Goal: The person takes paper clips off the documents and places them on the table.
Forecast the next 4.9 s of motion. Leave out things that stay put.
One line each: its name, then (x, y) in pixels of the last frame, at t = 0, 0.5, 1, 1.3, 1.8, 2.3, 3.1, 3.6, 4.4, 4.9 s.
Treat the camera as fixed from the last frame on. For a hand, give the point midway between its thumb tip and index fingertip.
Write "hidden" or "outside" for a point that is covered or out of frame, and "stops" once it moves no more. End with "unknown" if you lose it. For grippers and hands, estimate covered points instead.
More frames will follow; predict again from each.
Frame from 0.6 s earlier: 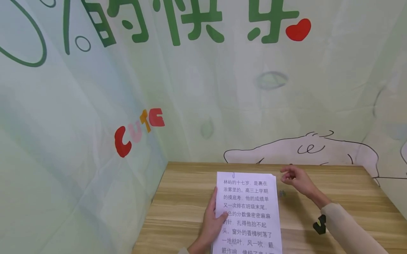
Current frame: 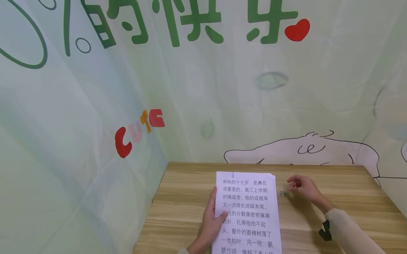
white document with Chinese text: (246, 214) (246, 215) (247, 215) (247, 215) (246, 215) (248, 215) (251, 217) (253, 217) (258, 216) (259, 217)
light green paper clip: (289, 185) (288, 191) (288, 193) (287, 193) (287, 194) (287, 194) (287, 194) hidden hidden hidden
blue paper clip: (233, 175) (232, 176) (233, 176) (233, 176) (233, 176) (234, 176) (238, 177) (239, 178) (245, 177) (246, 177)
left hand: (213, 198) (213, 198) (213, 198) (213, 198) (213, 198) (215, 198) (217, 199) (219, 200) (225, 199) (225, 200)
right hand: (280, 184) (280, 189) (278, 192) (278, 193) (278, 192) (274, 177) (253, 163) (242, 171) (236, 177) (236, 176)

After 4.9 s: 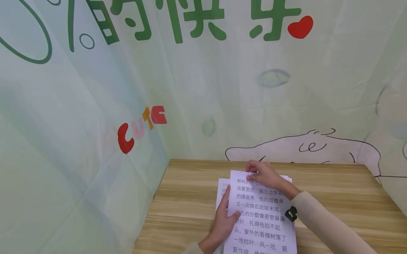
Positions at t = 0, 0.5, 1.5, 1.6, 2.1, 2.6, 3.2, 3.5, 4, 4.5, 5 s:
blue paper clip: (247, 175) (248, 174) (248, 170) (249, 170) (250, 169) (251, 168) (257, 168) (262, 167) (272, 168) (282, 173) (289, 181)
right hand: (237, 174) (239, 172) (239, 167) (240, 167) (240, 167) (242, 167) (247, 165) (252, 165) (262, 167) (272, 172) (279, 181)

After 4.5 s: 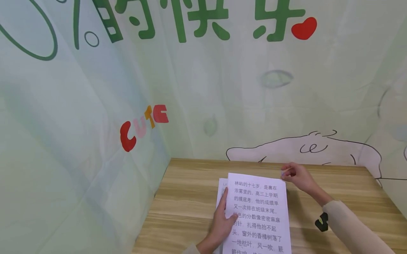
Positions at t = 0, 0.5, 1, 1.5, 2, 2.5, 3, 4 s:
white document with Chinese text: (257, 215) (256, 215) (256, 214) (255, 214) (255, 214) (251, 214) (232, 213) (191, 213)
blue paper clip: (283, 174) (290, 182) (291, 187) (293, 191) stops
left hand: (224, 199) (223, 199) (223, 199) (223, 199) (223, 199) (218, 198) (202, 194) (168, 194)
right hand: (273, 173) (280, 181) (283, 186) (283, 191) stops

